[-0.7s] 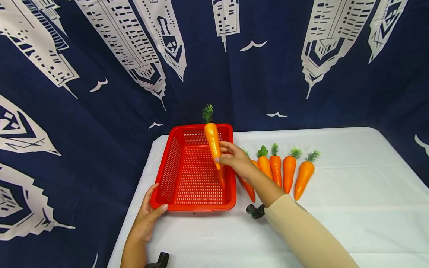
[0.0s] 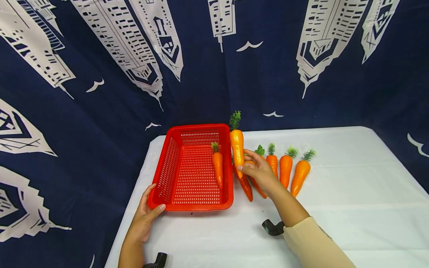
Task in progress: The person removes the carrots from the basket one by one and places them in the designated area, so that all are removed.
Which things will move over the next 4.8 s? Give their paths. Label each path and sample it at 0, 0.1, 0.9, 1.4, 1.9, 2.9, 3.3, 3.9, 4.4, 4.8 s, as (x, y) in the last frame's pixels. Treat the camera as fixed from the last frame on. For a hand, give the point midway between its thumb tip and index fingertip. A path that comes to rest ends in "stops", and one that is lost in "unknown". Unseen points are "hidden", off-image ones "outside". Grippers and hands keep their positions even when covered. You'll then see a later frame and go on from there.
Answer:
light orange toy carrot: (237, 149) (241, 150) (272, 159) (293, 166) (309, 169) (305, 176) stops
right hand: (245, 158) (249, 159) (279, 168) (298, 176) (312, 177) (312, 181) (312, 181) (317, 175) (307, 170) (297, 168)

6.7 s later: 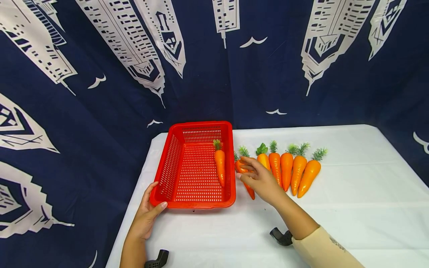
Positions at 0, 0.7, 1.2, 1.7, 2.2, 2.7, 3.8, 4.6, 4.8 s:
deep orange toy carrot: (220, 165) (220, 165) (220, 165) (220, 165) (220, 165) (219, 158) (213, 161) (204, 162) (201, 160)
right hand: (243, 166) (224, 167) (219, 162) (213, 157) (211, 155) (210, 158) (206, 164) stops

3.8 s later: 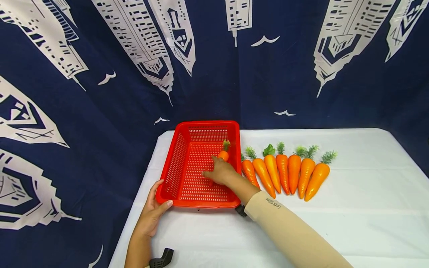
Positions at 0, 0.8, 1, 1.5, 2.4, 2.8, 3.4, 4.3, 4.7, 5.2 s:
deep orange toy carrot: (221, 161) (212, 162) (209, 160) (202, 166) (196, 161) (196, 159) (195, 151) (223, 139) (250, 140) (277, 144)
right hand: (212, 164) (209, 165) (210, 165) (212, 168) (208, 168) (207, 166) (207, 160) (234, 152) (259, 152) (285, 157)

